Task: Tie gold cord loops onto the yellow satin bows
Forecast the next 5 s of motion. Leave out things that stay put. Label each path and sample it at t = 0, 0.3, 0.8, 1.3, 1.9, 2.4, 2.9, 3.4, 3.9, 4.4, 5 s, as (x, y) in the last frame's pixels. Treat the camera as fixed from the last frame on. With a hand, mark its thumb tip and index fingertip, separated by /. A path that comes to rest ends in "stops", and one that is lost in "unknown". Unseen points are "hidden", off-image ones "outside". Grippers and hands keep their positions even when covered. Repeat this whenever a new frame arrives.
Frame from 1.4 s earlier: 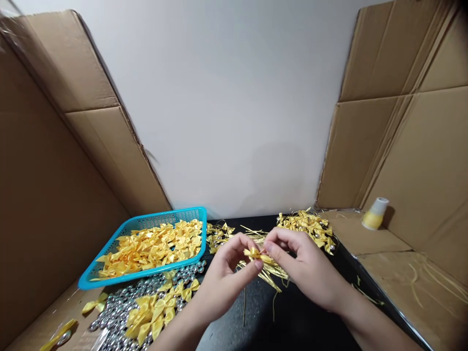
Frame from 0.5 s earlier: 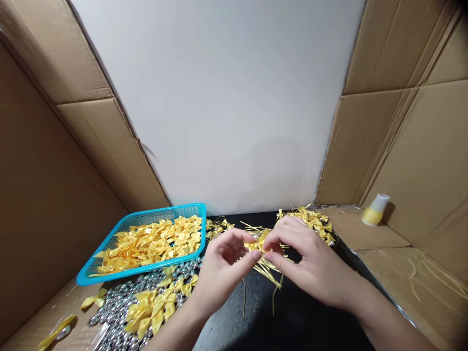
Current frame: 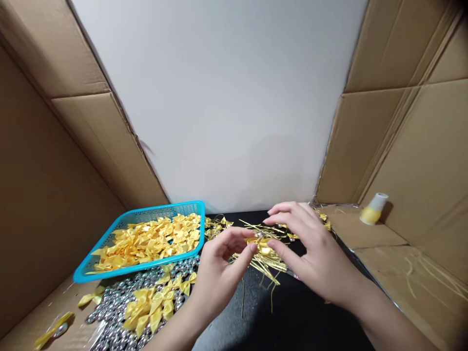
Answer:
yellow satin bow with silver bell: (260, 244) (264, 243) (265, 243) (260, 241) (260, 242) (256, 238) (250, 231) (243, 229) (243, 230) (239, 224) (196, 201)
gold twist tie: hidden (268, 235) (277, 231) (278, 224) (272, 231) (273, 226) (268, 225) (271, 226) hidden hidden hidden
thin gold cord: hidden hidden hidden hidden hidden hidden hidden hidden (270, 219) (257, 218) (242, 217)
left hand: (256, 245)/(257, 239) (257, 245)/(255, 235) (258, 247)/(256, 239) (253, 243)/(251, 241) (252, 244)/(250, 241) (251, 241)/(246, 237) (243, 229)/(240, 231) (235, 225)/(231, 224) (237, 227)/(235, 226) (233, 222)/(231, 222) (194, 204)/(190, 202)
right hand: (272, 239)/(270, 234) (273, 225)/(276, 245) (287, 206)/(280, 219) (307, 198)/(300, 208) (278, 216)/(279, 232) (279, 216)/(285, 233) (276, 216)/(282, 229) (293, 233)/(312, 240) (287, 221)/(296, 230) (268, 273)/(257, 246) (282, 230)/(289, 248)

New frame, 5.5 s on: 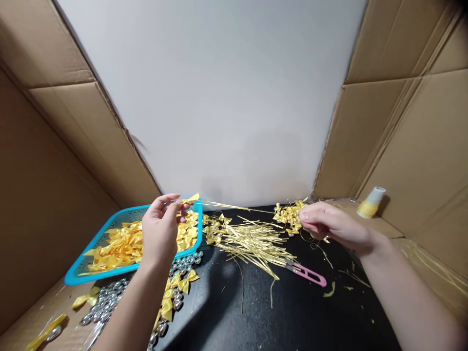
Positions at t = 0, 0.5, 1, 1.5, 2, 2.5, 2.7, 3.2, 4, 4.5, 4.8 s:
yellow satin bow with silver bell: (189, 201) (217, 217) (257, 252) (273, 261) (275, 271) (273, 269) (273, 270) (275, 274) (276, 277) (276, 279) (267, 259)
pink thread snips: (306, 273) (306, 273) (306, 273) (307, 260) (297, 249) (289, 251) (288, 252) (290, 260) (295, 263) (294, 267) (292, 238)
thin gold cord: (252, 210) (262, 252) (301, 287) (300, 284) (287, 296) (280, 284) (278, 285) (277, 289) (277, 297) (275, 298) (299, 290)
left hand: (184, 202)/(179, 198) (207, 214)/(206, 212) (252, 243)/(255, 244) (261, 256)/(267, 252) (265, 263)/(269, 260) (267, 258)/(268, 259) (268, 258)/(268, 260) (267, 256)/(270, 257) (271, 255)/(272, 260) (274, 256)/(272, 261) (261, 241)/(264, 247)
right hand: (297, 219)/(319, 232) (300, 278)/(309, 296) (304, 272)/(305, 268) (309, 264)/(311, 268) (294, 274)/(298, 266) (293, 265)/(299, 260) (292, 266)/(298, 261) (290, 270)/(297, 265) (292, 271)/(295, 267) (292, 272)/(295, 270) (289, 243)/(288, 241)

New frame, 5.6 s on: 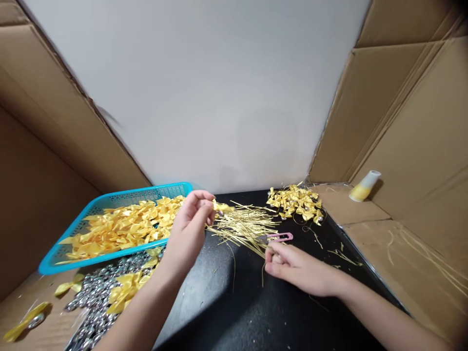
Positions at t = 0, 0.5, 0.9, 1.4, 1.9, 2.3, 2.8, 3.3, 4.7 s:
yellow satin bow with silver bell: (220, 208) (173, 190) (109, 183) (154, 182) (255, 236) (275, 252) (273, 258) (264, 263) (275, 256)
gold twist tie: hidden hidden hidden hidden hidden (258, 242) (271, 247) (297, 299) (261, 292)
thin gold cord: (263, 264) (290, 252) (322, 252) (294, 275) (302, 289) stops
left hand: (212, 203)/(212, 202) (164, 190)/(157, 185) (117, 197)/(99, 187) (155, 186)/(139, 184) (243, 223)/(244, 225) (270, 257)/(272, 247) (265, 260)/(269, 255) (258, 256)/(267, 268) (267, 261)/(269, 253)
right hand: (262, 266)/(269, 270) (286, 246)/(313, 257) (318, 238)/(349, 250) (307, 262)/(316, 272) (282, 269)/(271, 228) (279, 258)/(272, 252) (286, 238)/(287, 244) (280, 259)/(275, 243) (287, 267)/(290, 259)

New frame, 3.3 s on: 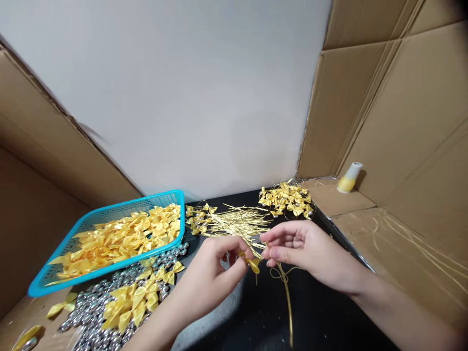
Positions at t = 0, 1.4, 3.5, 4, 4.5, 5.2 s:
yellow satin bow with silver bell: (252, 261) (257, 254) (55, 321) (32, 334) (5, 348) (5, 348)
yellow satin bow: (26, 337) (26, 337) hidden (45, 333) (110, 345) (251, 301)
gold twist tie: (286, 292) (254, 290) stops
left hand: (246, 255)/(255, 266) (251, 259)/(253, 251) (52, 325)/(54, 307) (63, 299)/(62, 288) (126, 320)/(130, 317) (249, 300)/(234, 301)
right hand: (263, 256)/(260, 241) (268, 262)/(268, 255) unknown

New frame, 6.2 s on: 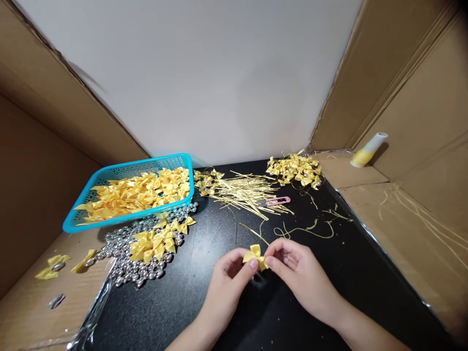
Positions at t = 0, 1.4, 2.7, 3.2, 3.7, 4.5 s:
yellow satin bow: (256, 257) (254, 268) (252, 257) (261, 269) (259, 267) (261, 279)
left hand: (259, 256)/(260, 268) (267, 272)/(265, 289) (253, 256)/(253, 271) (263, 271)/(266, 266) (264, 272)/(257, 258) (263, 286)/(262, 276)
right hand: (264, 257)/(265, 262) (271, 263)/(261, 270) (269, 262)/(265, 273) (277, 256)/(271, 265) (280, 260)/(274, 269) (274, 266)/(268, 275)

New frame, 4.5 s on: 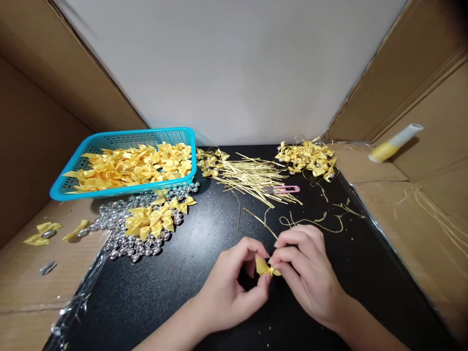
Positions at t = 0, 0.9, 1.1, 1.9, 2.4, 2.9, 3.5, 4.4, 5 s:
yellow satin bow: (266, 268) (269, 276) (262, 260) (259, 249) (257, 238) (255, 239) (247, 236) stops
left hand: (267, 275)/(268, 265) (263, 275)/(255, 272) (259, 260)/(249, 253) (252, 253)/(252, 248) (252, 246)/(248, 240) (264, 246)/(258, 232) (247, 238)/(249, 224) unknown
right hand: (281, 256)/(274, 266) (261, 271)/(270, 277) (261, 263)/(265, 271) (267, 256)/(264, 269) (280, 244)/(278, 241) (257, 238)/(257, 234) (347, 232)/(337, 221) (415, 343)/(394, 324) (431, 306)/(400, 289)

